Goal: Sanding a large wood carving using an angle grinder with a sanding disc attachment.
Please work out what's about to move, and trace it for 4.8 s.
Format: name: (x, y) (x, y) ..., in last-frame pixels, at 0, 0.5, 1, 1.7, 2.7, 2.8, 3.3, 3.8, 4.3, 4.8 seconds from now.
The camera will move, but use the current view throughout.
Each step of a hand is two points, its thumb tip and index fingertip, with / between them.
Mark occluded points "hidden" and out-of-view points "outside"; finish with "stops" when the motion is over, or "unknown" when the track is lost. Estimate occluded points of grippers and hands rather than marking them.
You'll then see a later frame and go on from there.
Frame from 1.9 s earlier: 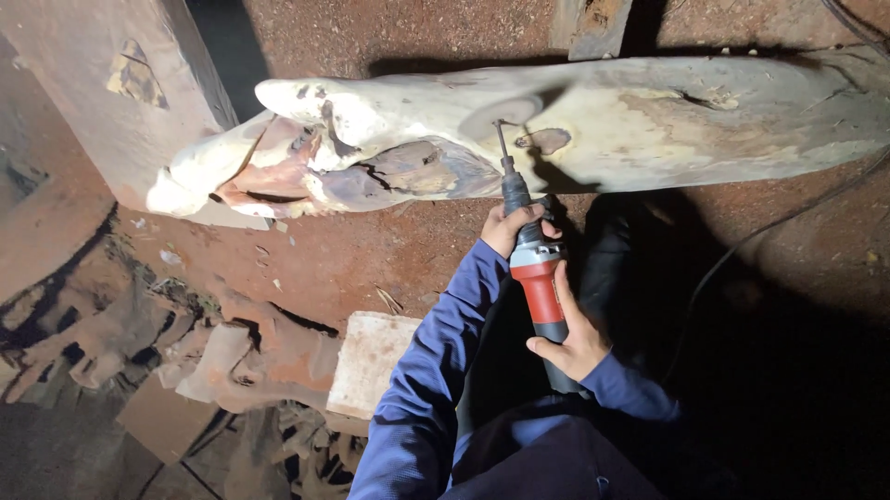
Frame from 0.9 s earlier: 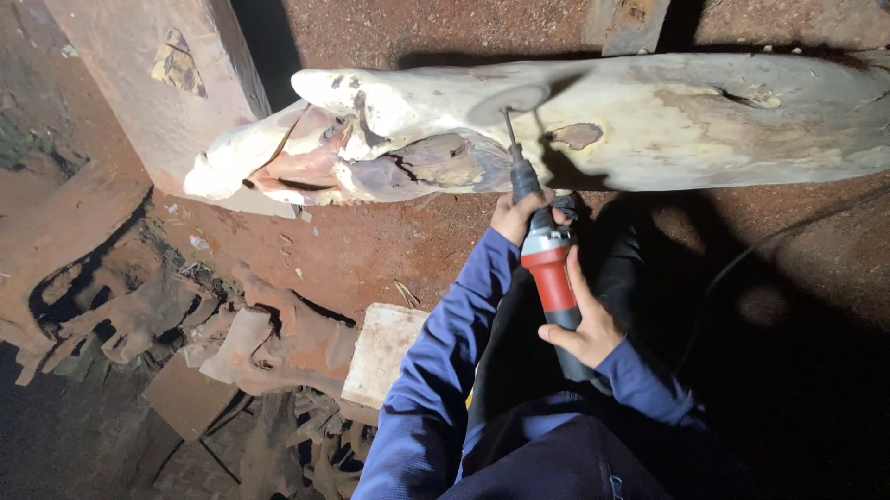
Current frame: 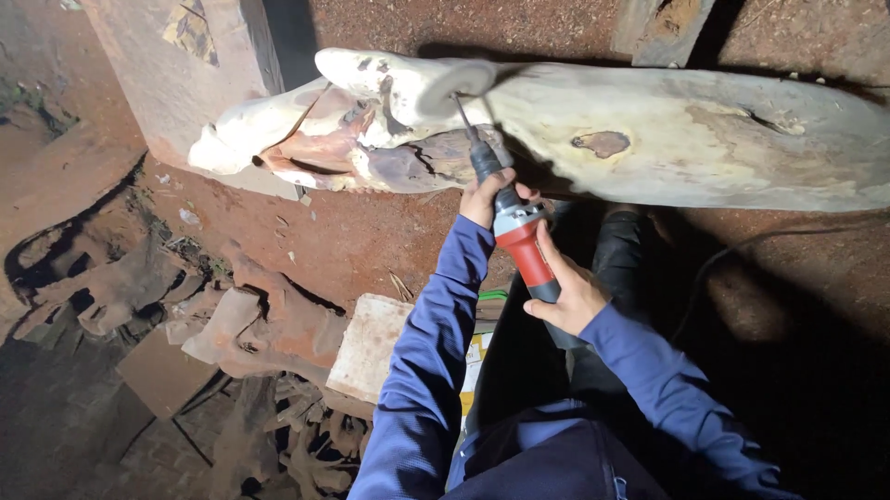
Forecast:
red and black grinder with sanding disc: (519, 229) (485, 312) (493, 317) (520, 225) (466, 251) (467, 254) (468, 255) (477, 254) (480, 250) (492, 248)
left hand: (518, 172)/(525, 183) (454, 268)/(459, 272) (469, 272)/(475, 273) (520, 170)/(523, 172) (478, 205)/(477, 202) (481, 205)/(479, 202) (473, 209)/(473, 204) (479, 203)/(477, 201) (479, 201)/(477, 199) (506, 198)/(502, 197)

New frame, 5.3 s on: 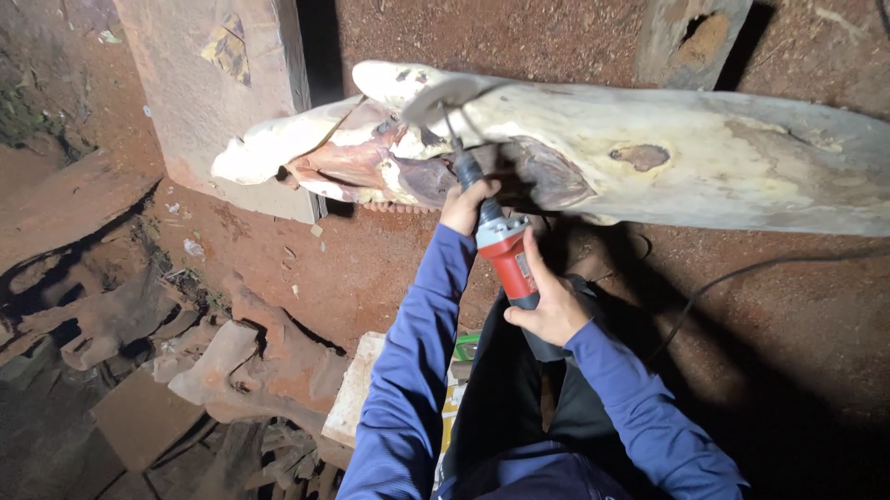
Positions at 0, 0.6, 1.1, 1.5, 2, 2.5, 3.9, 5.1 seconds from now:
red and black grinder with sanding disc: (502, 239) (489, 243) (466, 231) (474, 234) (542, 231) (560, 218) (582, 206) (559, 201)
left hand: (501, 185)/(498, 187) (482, 194)/(481, 195) (462, 177)/(463, 176) (472, 178)/(471, 180) (550, 179)/(545, 185) (559, 159)/(550, 170) (354, 149)/(354, 153) (513, 162)/(525, 169)
right hand: (504, 312)/(527, 227) (486, 314)/(504, 232) (469, 301)/(485, 221) (474, 307)/(493, 225) (534, 304)/(573, 221) (570, 295)/(589, 206) (596, 289)/(609, 196) (586, 272)/(582, 183)

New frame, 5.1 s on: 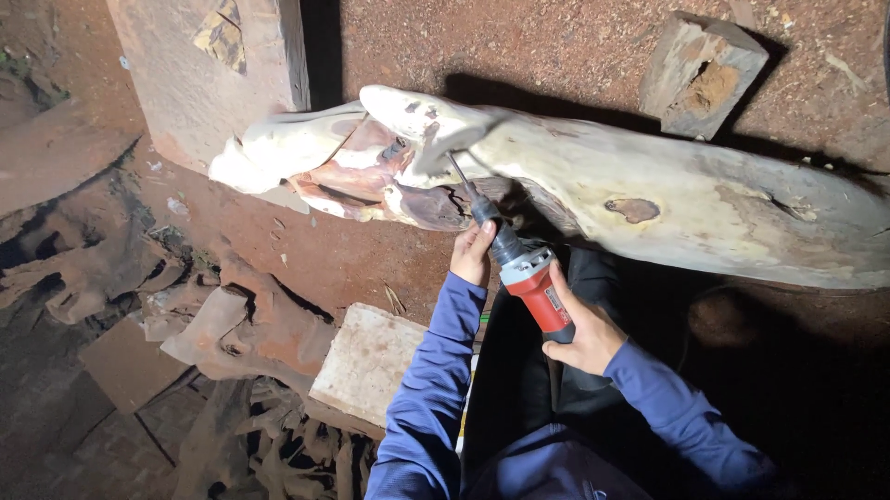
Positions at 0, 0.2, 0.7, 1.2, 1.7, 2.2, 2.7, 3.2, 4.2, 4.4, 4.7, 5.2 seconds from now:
red and black grinder with sanding disc: (528, 274) (539, 279) (552, 282) (574, 306) (588, 296) (602, 294) (600, 293) (562, 296) (559, 282) (580, 304) (611, 337) (608, 338)
left hand: (492, 224)/(504, 229) (501, 227)/(511, 234) (518, 232)/(525, 237) (556, 246)/(559, 257) (568, 230)/(569, 242) (586, 225)/(579, 243) (506, 395)/(505, 375) (551, 226)/(569, 243) (559, 216)/(572, 233) (584, 238)/(597, 255) (615, 269)/(624, 283) (634, 297)/(628, 292)
right hand: (542, 350)/(549, 265) (551, 353)/(559, 269) (568, 358)/(576, 275) (577, 385)/(609, 298) (593, 377)/(617, 286) (610, 379)/(630, 282) (607, 378)/(632, 284) (553, 379)/(599, 295) (547, 363)/(593, 288) (560, 386)/(614, 312) (585, 417)/(644, 343) (591, 424)/(640, 350)

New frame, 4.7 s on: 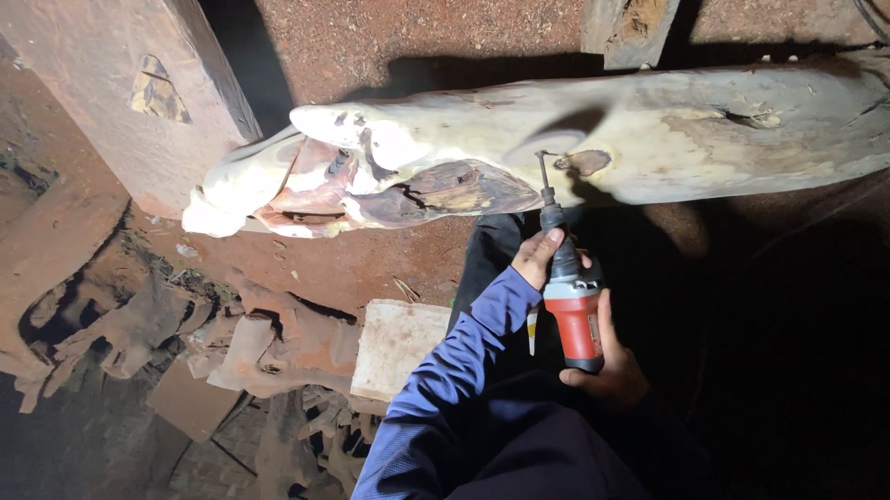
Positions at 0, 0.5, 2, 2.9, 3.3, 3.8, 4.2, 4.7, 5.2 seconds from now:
red and black grinder with sanding disc: (572, 294) (572, 295) (600, 305) (583, 288) (536, 260) (479, 241) (501, 250) (502, 242) (493, 247)
left hand: (561, 229)/(575, 239) (585, 252)/(580, 247) (593, 272)/(585, 263) (582, 249)/(574, 243) (530, 212)/(524, 210) (466, 195)/(462, 197) (508, 202)/(508, 207) (511, 195)/(507, 199) (503, 198)/(498, 200)
right hand: (559, 376)/(608, 292) (571, 380)/(609, 298) (619, 377)/(624, 295) (598, 348)/(604, 276) (557, 333)/(557, 247) (513, 309)/(497, 225) (503, 327)/(523, 243) (501, 320)/(528, 236) (495, 322)/(521, 239)

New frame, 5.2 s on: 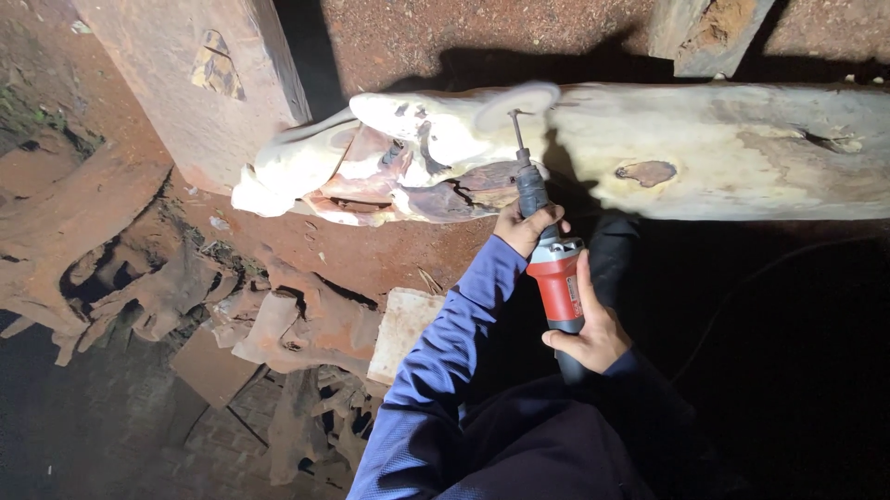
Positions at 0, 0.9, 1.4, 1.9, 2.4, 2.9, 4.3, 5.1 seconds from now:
red and black grinder with sanding disc: (553, 260) (539, 253) (504, 258) (506, 268) (496, 244) (487, 246) (677, 249) (689, 254)
left hand: (568, 211)/(562, 212) (556, 208)/(555, 217) (507, 213)/(508, 220) (513, 227)/(513, 230) (498, 196)/(500, 200) (482, 202)/(489, 208) (701, 202)/(678, 202) (691, 199)/(668, 198)
right hand: (549, 336)/(583, 254) (529, 331)/(567, 256) (508, 337)/(531, 254) (509, 351)/(538, 268) (495, 324)/(520, 240) (490, 323)/(506, 240) (664, 332)/(714, 245) (704, 346)/(732, 243)

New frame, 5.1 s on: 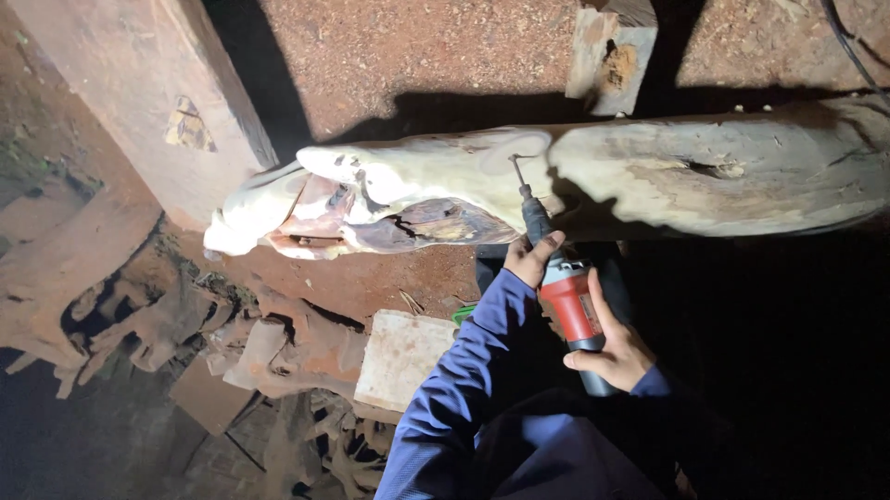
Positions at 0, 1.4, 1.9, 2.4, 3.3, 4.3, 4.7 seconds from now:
red and black grinder with sanding disc: (563, 281) (469, 257) (458, 266) (437, 275) (415, 271) (438, 269) (457, 268)
left hand: (566, 233)/(557, 231) (483, 215)/(478, 216) (468, 225)/(468, 223) (445, 231)/(446, 229) (414, 229)/(416, 232) (449, 228)/(450, 230) (470, 231)/(469, 229)
right hand: (564, 359)/(590, 271) (463, 334)/(488, 253) (446, 346)/(473, 262) (434, 350)/(456, 267) (420, 346)/(433, 265) (432, 348)/(461, 264) (441, 345)/(480, 263)

